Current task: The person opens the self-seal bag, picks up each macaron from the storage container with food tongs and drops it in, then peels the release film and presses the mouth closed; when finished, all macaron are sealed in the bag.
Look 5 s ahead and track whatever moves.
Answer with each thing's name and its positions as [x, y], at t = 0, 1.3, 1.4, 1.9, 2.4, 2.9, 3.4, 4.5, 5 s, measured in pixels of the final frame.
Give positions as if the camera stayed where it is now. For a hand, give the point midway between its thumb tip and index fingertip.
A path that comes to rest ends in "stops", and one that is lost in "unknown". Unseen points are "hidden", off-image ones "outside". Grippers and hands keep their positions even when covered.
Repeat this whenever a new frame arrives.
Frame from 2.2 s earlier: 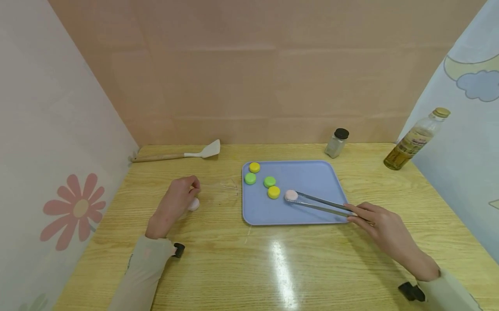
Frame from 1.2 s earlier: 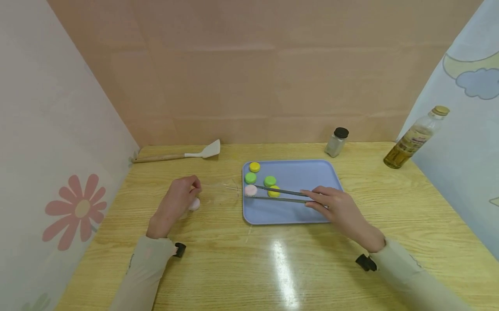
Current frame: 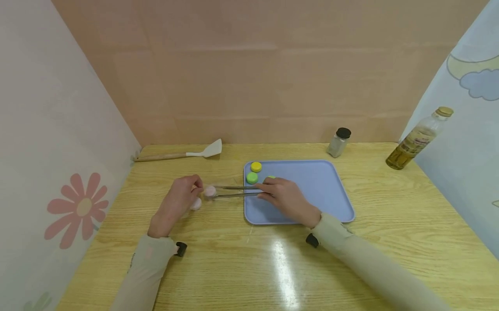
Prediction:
metal food tongs: [240, 191] [233, 191] [235, 191] [267, 195] [302, 199] [318, 205] [313, 207] [309, 205] [299, 202]
yellow macaron: [275, 191] [275, 191] [275, 191] [275, 191] [275, 191] [275, 191] [275, 191] [276, 192] [265, 189]
right hand: [259, 194] [254, 195] [258, 196] [291, 203] [326, 209] [344, 218] [338, 219] [328, 216] [319, 213]

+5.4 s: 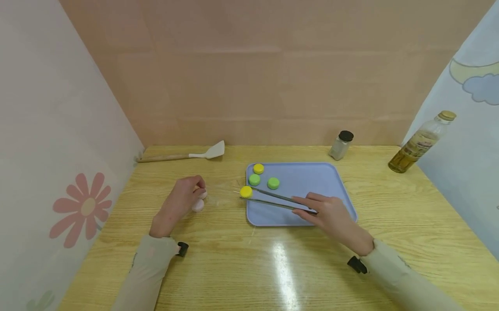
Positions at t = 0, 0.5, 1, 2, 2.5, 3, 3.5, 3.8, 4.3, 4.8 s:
metal food tongs: [281, 201] [262, 199] [245, 201] [237, 202] [239, 203] [258, 201] [284, 204] [300, 203] [315, 201] [311, 199]
yellow macaron: [246, 192] [229, 195] [213, 200] [206, 204] stops
right hand: [297, 210] [279, 207] [262, 206] [254, 205] [258, 206] [278, 207] [304, 212] [320, 213] [336, 214] [332, 210]

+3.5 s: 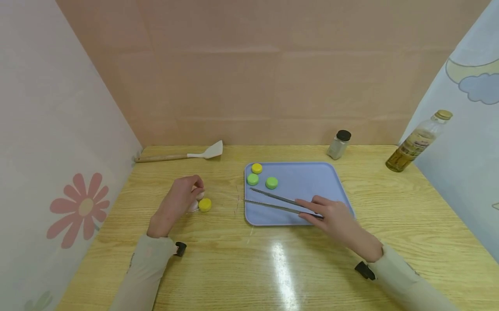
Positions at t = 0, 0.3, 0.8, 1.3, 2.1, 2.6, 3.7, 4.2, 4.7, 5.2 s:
metal food tongs: [282, 203] [298, 202] [313, 200] [309, 198] [303, 194] [304, 194] [274, 205] [256, 203] [245, 198] [238, 195]
green macaron: [271, 182] [271, 182] [271, 182] [271, 182] [271, 183] [272, 183] [241, 198] [225, 198] [216, 194] [210, 190]
right hand: [302, 211] [318, 212] [334, 213] [330, 209] [319, 202] [321, 203] [291, 213] [271, 209] [260, 204] [253, 200]

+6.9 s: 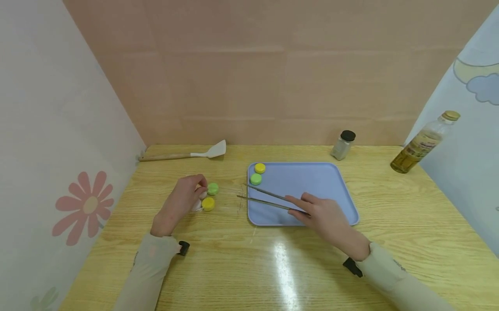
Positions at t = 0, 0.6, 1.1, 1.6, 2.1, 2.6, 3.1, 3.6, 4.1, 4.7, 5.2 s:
metal food tongs: [273, 200] [297, 196] [294, 195] [288, 191] [285, 189] [286, 190] [290, 192] [278, 203] [261, 204] [254, 198] [258, 198]
green macaron: [256, 179] [256, 179] [256, 179] [256, 179] [256, 178] [256, 178] [257, 180] [244, 195] [229, 198] [223, 192] [223, 193]
right hand: [290, 208] [314, 207] [312, 204] [305, 200] [299, 196] [301, 197] [304, 201] [296, 211] [277, 210] [267, 205] [272, 205]

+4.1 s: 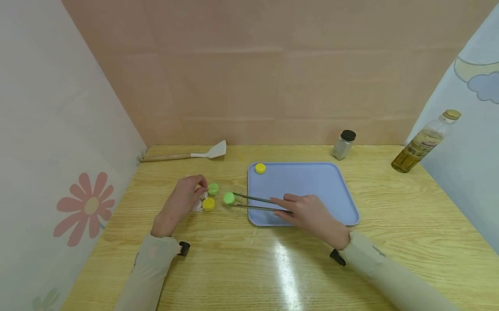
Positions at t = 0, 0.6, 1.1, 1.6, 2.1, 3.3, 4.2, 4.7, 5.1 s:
metal food tongs: [261, 204] [255, 198] [258, 199] [282, 199] [302, 190] [287, 178] [289, 178] [291, 189] [277, 203]
yellow macaron: [260, 168] [260, 168] [260, 168] [260, 168] [260, 168] [260, 168] [261, 167] [258, 179] [242, 198]
right hand: [277, 210] [267, 205] [272, 205] [300, 208] [319, 201] [303, 187] [304, 186] [309, 197] [295, 210]

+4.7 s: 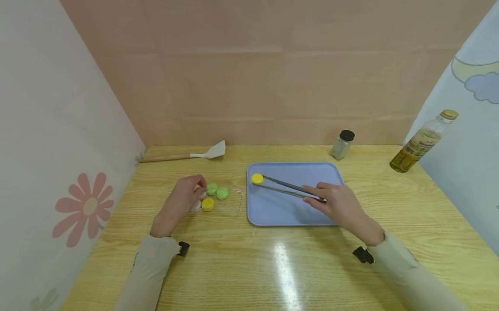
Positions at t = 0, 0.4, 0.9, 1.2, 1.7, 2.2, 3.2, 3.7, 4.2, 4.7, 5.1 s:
metal food tongs: [290, 188] [276, 203] [257, 205] [253, 206] [253, 206] [264, 204] [349, 199] [387, 196] [384, 194] [381, 196] [379, 195]
yellow macaron: [257, 179] [241, 198] [224, 202] [219, 204] stops
right hand: [308, 197] [294, 210] [274, 211] [268, 211] [268, 212] [281, 211] [372, 215] [410, 210] [406, 211] [405, 216] [394, 211]

